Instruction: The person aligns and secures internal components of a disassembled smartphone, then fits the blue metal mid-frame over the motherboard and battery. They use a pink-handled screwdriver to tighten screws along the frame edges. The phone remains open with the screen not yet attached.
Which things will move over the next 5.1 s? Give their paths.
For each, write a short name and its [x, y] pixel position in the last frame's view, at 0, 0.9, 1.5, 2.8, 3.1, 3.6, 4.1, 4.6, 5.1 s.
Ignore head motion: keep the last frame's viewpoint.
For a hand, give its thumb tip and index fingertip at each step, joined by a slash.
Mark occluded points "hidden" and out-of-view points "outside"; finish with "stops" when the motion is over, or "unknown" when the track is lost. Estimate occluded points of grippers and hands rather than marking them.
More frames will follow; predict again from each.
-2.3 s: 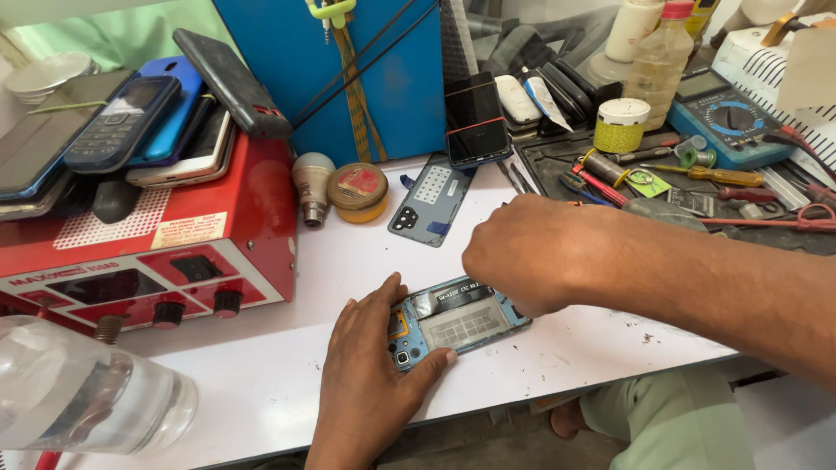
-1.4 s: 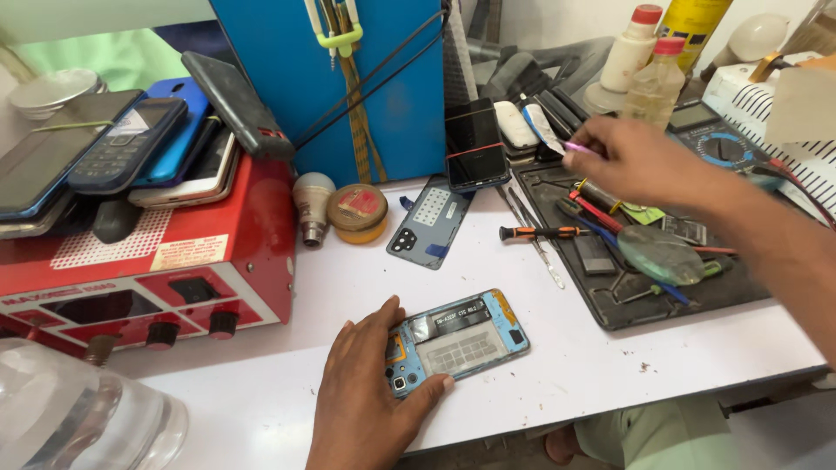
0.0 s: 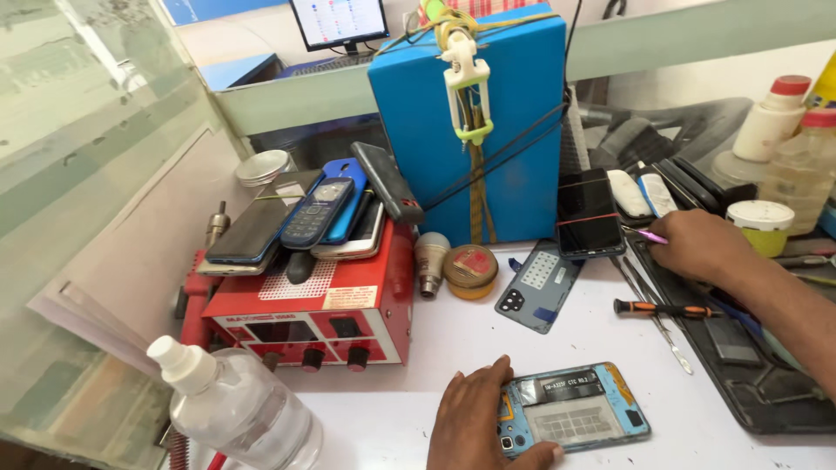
pink-purple precision screwdriver: [656, 238] [649, 231] [643, 233] [637, 350] [637, 350] [649, 370] [645, 372] [643, 376] [661, 300]
left hand: [549, 452]/[497, 362] [552, 453]/[499, 366] [553, 452]/[500, 364] [560, 467]/[505, 360] stops
right hand: [659, 252]/[655, 243] [657, 250]/[659, 240] [645, 249]/[663, 246] [623, 367]/[619, 358] [625, 369]/[620, 361] [652, 383]/[625, 362] [649, 384]/[619, 362] [650, 391]/[616, 365] [666, 321]/[667, 308]

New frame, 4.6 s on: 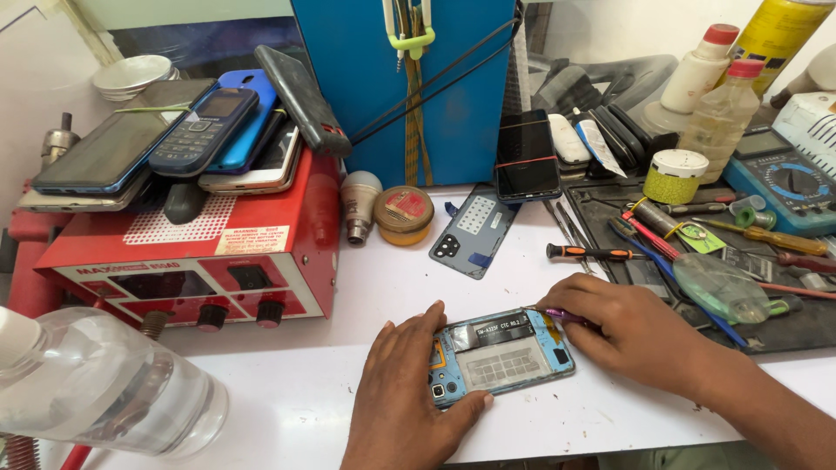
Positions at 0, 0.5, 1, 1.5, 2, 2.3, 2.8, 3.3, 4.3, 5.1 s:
pink-purple precision screwdriver: [563, 315] [585, 242] [607, 270] [588, 256] [577, 263] [577, 262] [561, 265] [563, 265] [565, 271] [566, 273]
right hand: [568, 328]/[540, 305] [588, 262]/[590, 250] [567, 271]/[553, 239] [564, 277]/[556, 275] [554, 286]/[548, 284] [553, 285]/[546, 284] [541, 290]/[550, 292] [521, 277]/[556, 308] stops

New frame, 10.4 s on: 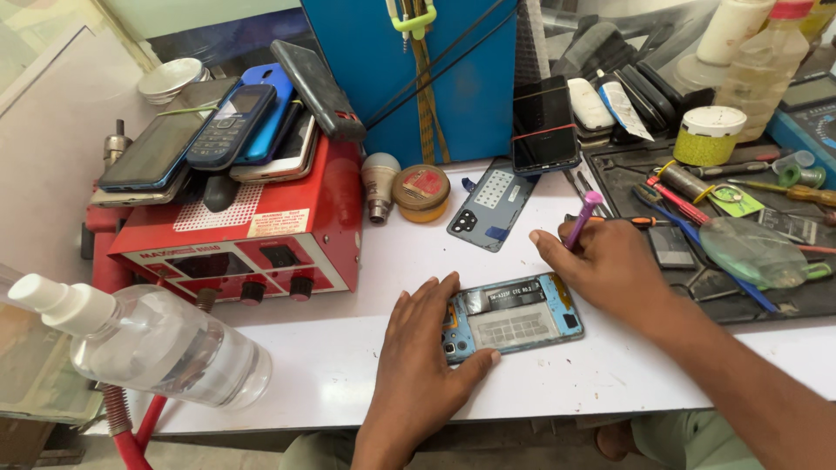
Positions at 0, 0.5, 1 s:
left hand: [492, 355]/[450, 278] [557, 269]/[533, 221] [577, 242]/[567, 236]
right hand: [537, 240]/[569, 268] [543, 244]/[561, 262] [556, 256]/[557, 255]

